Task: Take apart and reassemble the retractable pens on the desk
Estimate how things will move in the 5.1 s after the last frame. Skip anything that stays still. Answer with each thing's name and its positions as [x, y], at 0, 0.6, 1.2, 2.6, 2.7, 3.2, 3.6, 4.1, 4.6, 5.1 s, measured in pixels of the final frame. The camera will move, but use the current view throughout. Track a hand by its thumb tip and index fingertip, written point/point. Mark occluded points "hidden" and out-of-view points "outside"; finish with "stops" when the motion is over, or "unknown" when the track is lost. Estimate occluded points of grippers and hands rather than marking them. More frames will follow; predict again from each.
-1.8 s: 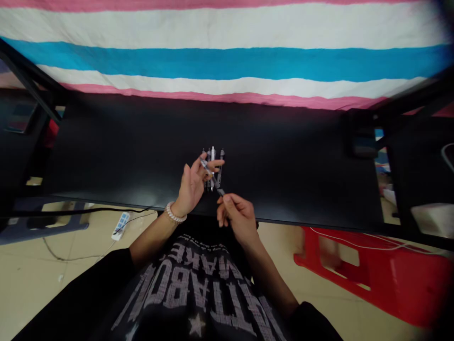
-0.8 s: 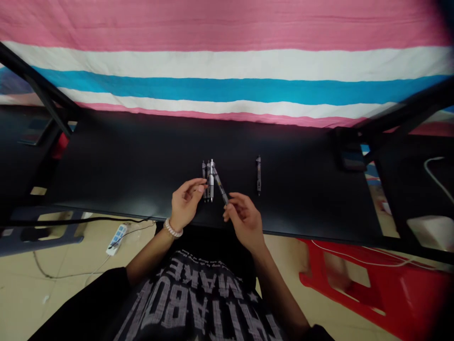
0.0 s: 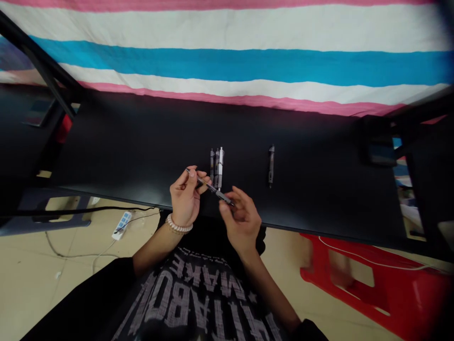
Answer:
dark gray retractable pen: [212, 189] [217, 194] [219, 194] [252, 177] [259, 174] stops
white retractable pen: [221, 168] [221, 168] [221, 168] [221, 168] [221, 168] [233, 169] [215, 187] stops
left hand: [195, 171]/[197, 169] [195, 171]/[196, 168] [200, 173]/[202, 171] [207, 173]/[207, 161] [206, 178]/[205, 166] [216, 190]/[220, 183] [208, 174]/[211, 166] [204, 169]/[204, 168] [200, 167]/[200, 166] [197, 168]/[198, 168]
right hand: [223, 202]/[223, 194] [229, 208]/[224, 203] [225, 204]/[225, 195] [252, 190]/[259, 185] [252, 188]/[262, 180] [224, 187]/[221, 188] [223, 207]/[221, 197] [229, 206]/[226, 200] [227, 201]/[229, 195] [227, 203]/[230, 189]

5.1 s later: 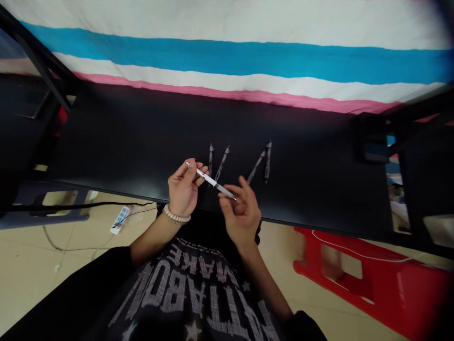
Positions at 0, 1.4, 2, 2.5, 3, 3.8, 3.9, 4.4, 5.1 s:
white retractable pen: [213, 182] [213, 186] [214, 191] [203, 196] [201, 196] [246, 166] [234, 170] stops
dark gray retractable pen: [222, 164] [222, 164] [222, 164] [222, 164] [222, 164] [222, 164] [222, 164] [225, 168] [216, 184]
left hand: [195, 162]/[196, 162] [200, 165]/[199, 164] [203, 168]/[203, 166] [182, 163]/[189, 168] [180, 162]/[185, 169] [216, 182]/[222, 176] [213, 180]/[222, 177] [212, 175]/[214, 170] [201, 164]/[201, 162]
right hand: [224, 196]/[227, 183] [226, 199]/[223, 196] [221, 201]/[218, 199] [205, 206]/[205, 205] [205, 205]/[204, 204] [243, 178]/[252, 171] [230, 177]/[232, 169] [223, 185]/[222, 177] [227, 199]/[226, 190]

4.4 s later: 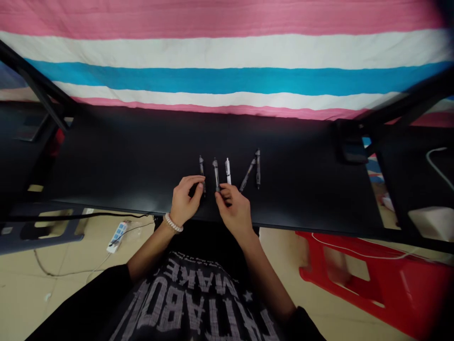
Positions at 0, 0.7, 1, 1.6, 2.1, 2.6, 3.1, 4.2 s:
dark gray retractable pen: [217, 178] [208, 195] [205, 195] [204, 194] [203, 196] [200, 200] [192, 205] [220, 176]
left hand: [205, 185]/[207, 181] [194, 177]/[194, 174] [190, 177]/[191, 175] [189, 176]/[191, 173] [187, 177]/[189, 176] [191, 178]/[193, 177] [178, 177]/[182, 178] [203, 179]/[197, 164]
right hand: [217, 194]/[216, 187] [221, 208]/[220, 199] [218, 208]/[217, 202] [218, 207]/[213, 204] [216, 205]/[215, 205] [214, 205]/[220, 230] [206, 212]/[201, 231] [207, 198]/[205, 191]

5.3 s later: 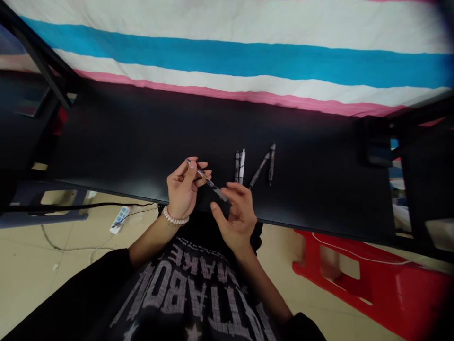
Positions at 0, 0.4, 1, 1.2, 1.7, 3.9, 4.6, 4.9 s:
left hand: [197, 163]/[198, 160] [190, 159]/[192, 157] [196, 164]/[197, 162] [195, 164]/[197, 162] [191, 162]/[198, 166] [244, 195]/[250, 172] unknown
right hand: [217, 200]/[217, 194] [223, 198]/[221, 197] [220, 198]/[221, 191] [220, 198]/[222, 191] [212, 199]/[210, 202] [407, 147]/[401, 152] unknown

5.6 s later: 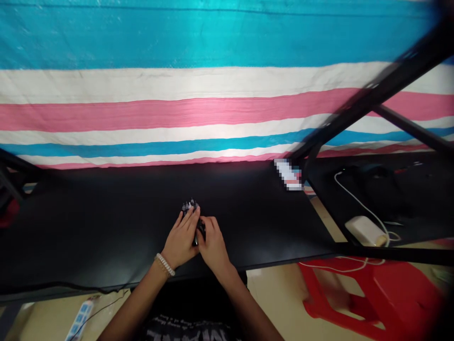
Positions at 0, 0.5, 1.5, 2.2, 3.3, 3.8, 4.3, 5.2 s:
dark gray retractable pen: hidden [199, 224] [201, 220] [206, 221] [182, 246] [181, 245] [185, 249] [171, 253]
left hand: [197, 239]/[202, 210] [200, 241]/[202, 215] [199, 238]/[201, 215] [201, 247]/[201, 216] [169, 230]/[171, 226] [162, 229]/[165, 225] [155, 227]/[158, 223] [156, 235]/[161, 230]
right hand: [200, 229]/[196, 218] [200, 233]/[199, 225] [205, 232]/[201, 228] [209, 233]/[206, 227] [202, 255]/[193, 248] [199, 249]/[197, 243] [202, 254]/[197, 250] [188, 257]/[188, 247]

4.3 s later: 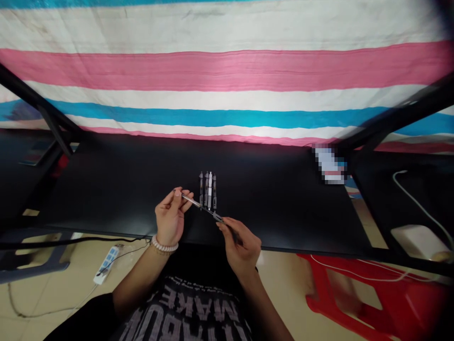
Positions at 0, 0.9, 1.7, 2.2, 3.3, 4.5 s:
dark gray retractable pen: [211, 214] [197, 215] [186, 234] [244, 196] [245, 191] [245, 191]
dark gray retractable pen: [214, 192] [214, 192] [214, 192] [214, 192] [209, 215] [201, 219]
left hand: [182, 192]/[183, 190] [181, 199]/[184, 197] [171, 207]/[173, 204] [199, 213]/[201, 199] [194, 204]/[196, 196] [174, 197]/[175, 196]
right hand: [223, 224]/[219, 220] [208, 225]/[209, 217] [195, 242]/[189, 248] [247, 208]/[246, 210] [215, 231]/[213, 227] [214, 230]/[211, 225]

